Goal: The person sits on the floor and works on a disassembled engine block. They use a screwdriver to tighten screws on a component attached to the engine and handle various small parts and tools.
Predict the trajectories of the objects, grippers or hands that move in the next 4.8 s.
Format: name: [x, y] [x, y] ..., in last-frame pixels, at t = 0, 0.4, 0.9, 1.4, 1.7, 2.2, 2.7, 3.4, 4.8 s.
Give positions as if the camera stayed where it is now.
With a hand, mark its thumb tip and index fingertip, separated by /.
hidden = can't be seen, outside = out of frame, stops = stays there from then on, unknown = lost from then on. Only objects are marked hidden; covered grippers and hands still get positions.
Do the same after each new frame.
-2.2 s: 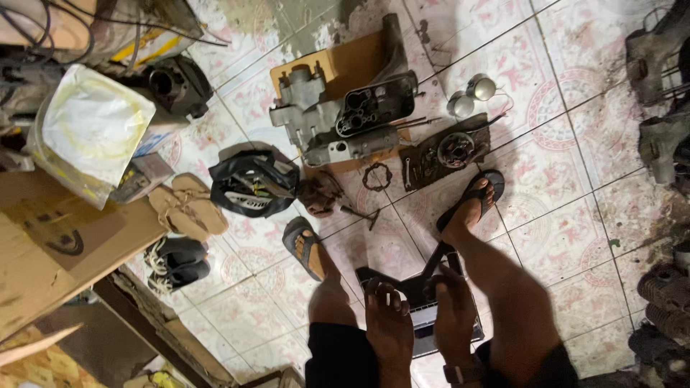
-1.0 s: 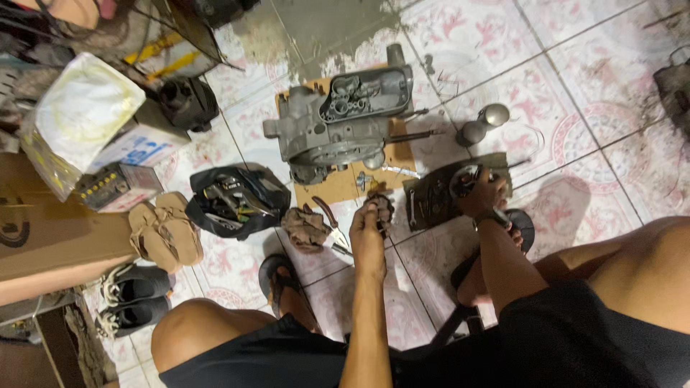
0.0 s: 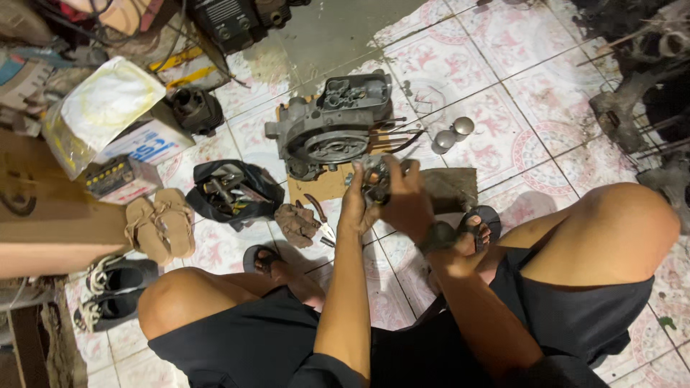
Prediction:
round stator coil plate with black cable and red wire: [375, 183] [346, 212] [338, 228] [333, 231] [332, 231] [331, 229] [333, 225] [333, 226] [335, 232]
left hand: [361, 161]/[380, 173] [322, 198]/[337, 208] [318, 215]/[327, 228] [314, 212]/[324, 225] [312, 214]/[322, 226] [312, 217]/[322, 229] [314, 208]/[325, 220] [314, 211]/[324, 223] [315, 215]/[325, 226]
right hand: [377, 206]/[385, 161] [371, 165]/[374, 164] [357, 154]/[354, 152] [347, 165]/[341, 168] [343, 159]/[336, 164] [335, 158]/[327, 161] [350, 151]/[341, 148] [342, 144]/[341, 149] [348, 156]/[348, 157]

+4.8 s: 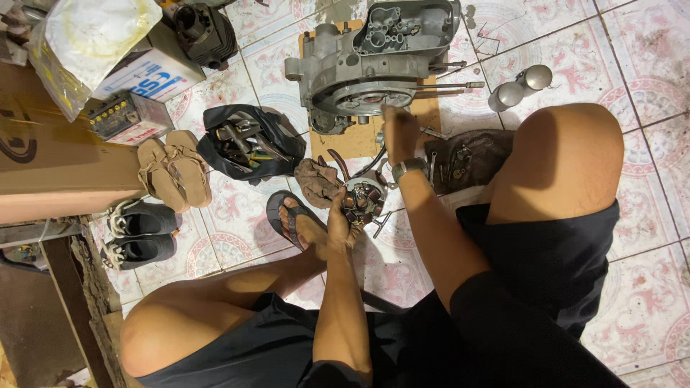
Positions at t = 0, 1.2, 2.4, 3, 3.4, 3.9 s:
right hand: [385, 108]/[383, 108] [384, 94]/[384, 95] [386, 91]/[383, 91] stops

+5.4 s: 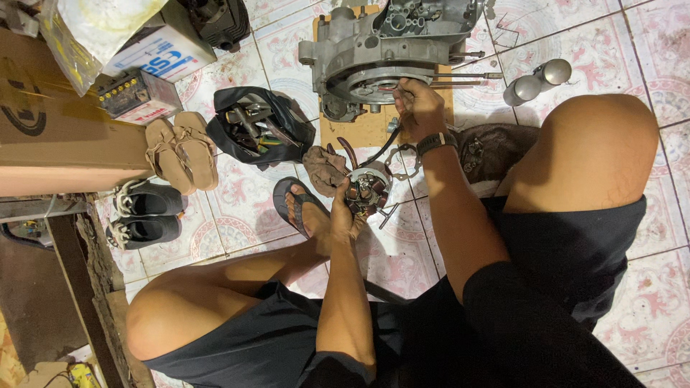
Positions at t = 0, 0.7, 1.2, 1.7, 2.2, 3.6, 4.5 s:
left hand: [348, 174]/[358, 188] [339, 178]/[355, 185] [342, 187]/[355, 191] [341, 182]/[353, 195] [344, 180]/[360, 191] [341, 177]/[354, 186] [338, 174]/[353, 187]
right hand: [392, 101]/[395, 90] [406, 158]/[410, 159] [403, 108]/[396, 117] [373, 87]/[363, 90] [371, 86]/[365, 89] stops

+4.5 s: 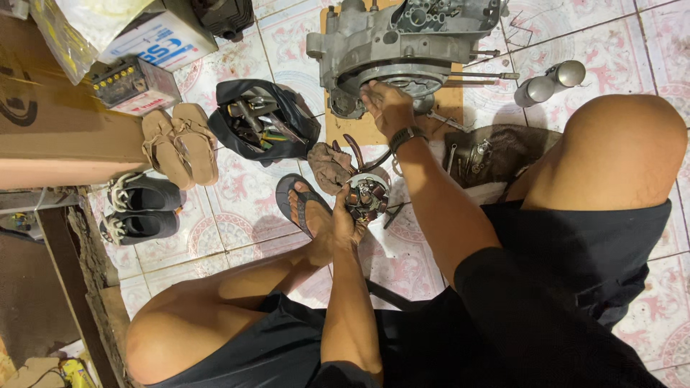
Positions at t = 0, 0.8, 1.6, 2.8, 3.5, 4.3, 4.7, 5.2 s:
left hand: [345, 175]/[360, 189] [344, 177]/[361, 186] [345, 178]/[358, 189] [342, 171]/[356, 183] [343, 170]/[355, 182] [341, 174]/[353, 184] [333, 176]/[353, 181] [337, 175]/[356, 175]
right hand: [374, 82]/[372, 82] [377, 81]/[376, 82] [374, 81]/[373, 84] [375, 81]/[374, 84] [376, 79]/[374, 81] [424, 106]/[418, 115] [410, 108]/[409, 110] [399, 87]/[396, 91]

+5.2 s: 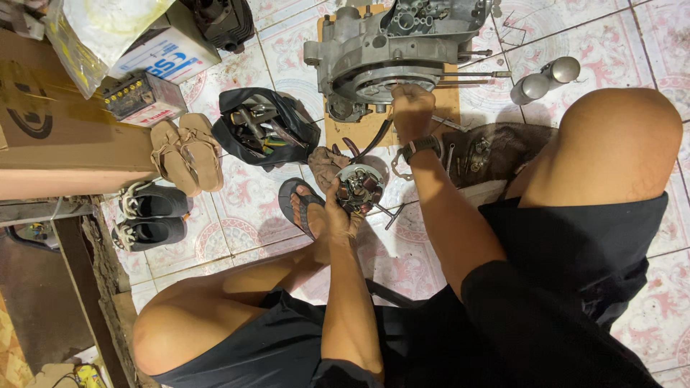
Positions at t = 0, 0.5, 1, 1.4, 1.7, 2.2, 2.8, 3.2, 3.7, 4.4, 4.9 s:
round stator coil plate with black cable and red wire: [359, 188] [360, 182] [364, 175] [368, 181] [369, 179] [372, 171] [380, 161] [383, 156] [393, 157] [386, 155] [387, 154]
left hand: [336, 178]/[355, 178] [335, 173]/[356, 174] [339, 164]/[360, 166] [342, 166]/[363, 169] [345, 167]/[365, 169] [349, 161]/[365, 161] [361, 150]/[376, 155] [363, 142]/[373, 153] [375, 142]/[383, 153] [369, 141]/[376, 149] [369, 141]/[378, 150]
right hand: [394, 91]/[391, 95] [389, 79]/[382, 83] [392, 106]/[391, 108] [393, 106]/[398, 90] [392, 93]/[388, 93] [376, 79]/[381, 83] [382, 80]/[382, 78] [387, 85]/[386, 77] [395, 87]/[390, 82] [390, 83]/[393, 82] [390, 84]/[388, 83]

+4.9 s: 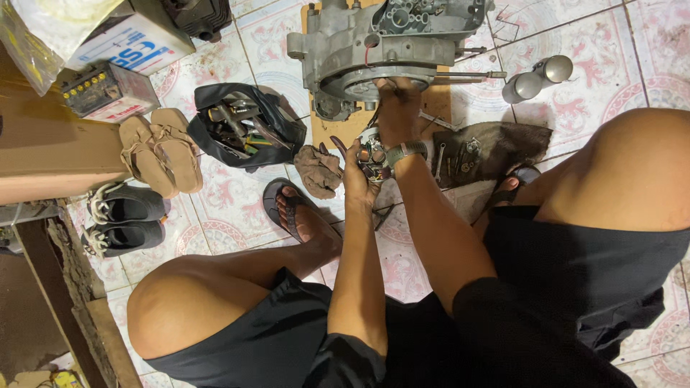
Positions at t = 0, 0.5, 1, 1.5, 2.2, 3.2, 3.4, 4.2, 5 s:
round stator coil plate with black cable and red wire: [375, 155] [371, 154] [368, 154] [369, 152] [366, 150] [361, 151] [365, 153] stops
left hand: [356, 142]/[366, 151] [353, 142]/[360, 148] [348, 144]/[354, 147] [351, 140]/[359, 150] [346, 140]/[349, 140] [343, 140]/[351, 149] [348, 141]/[355, 137] [351, 142]/[361, 143] [350, 142]/[360, 145]
right hand: [378, 82]/[376, 80] [380, 82]/[377, 79] [379, 98]/[378, 81] [379, 77]/[386, 84] [371, 79]/[379, 87] [380, 81]/[381, 88] stops

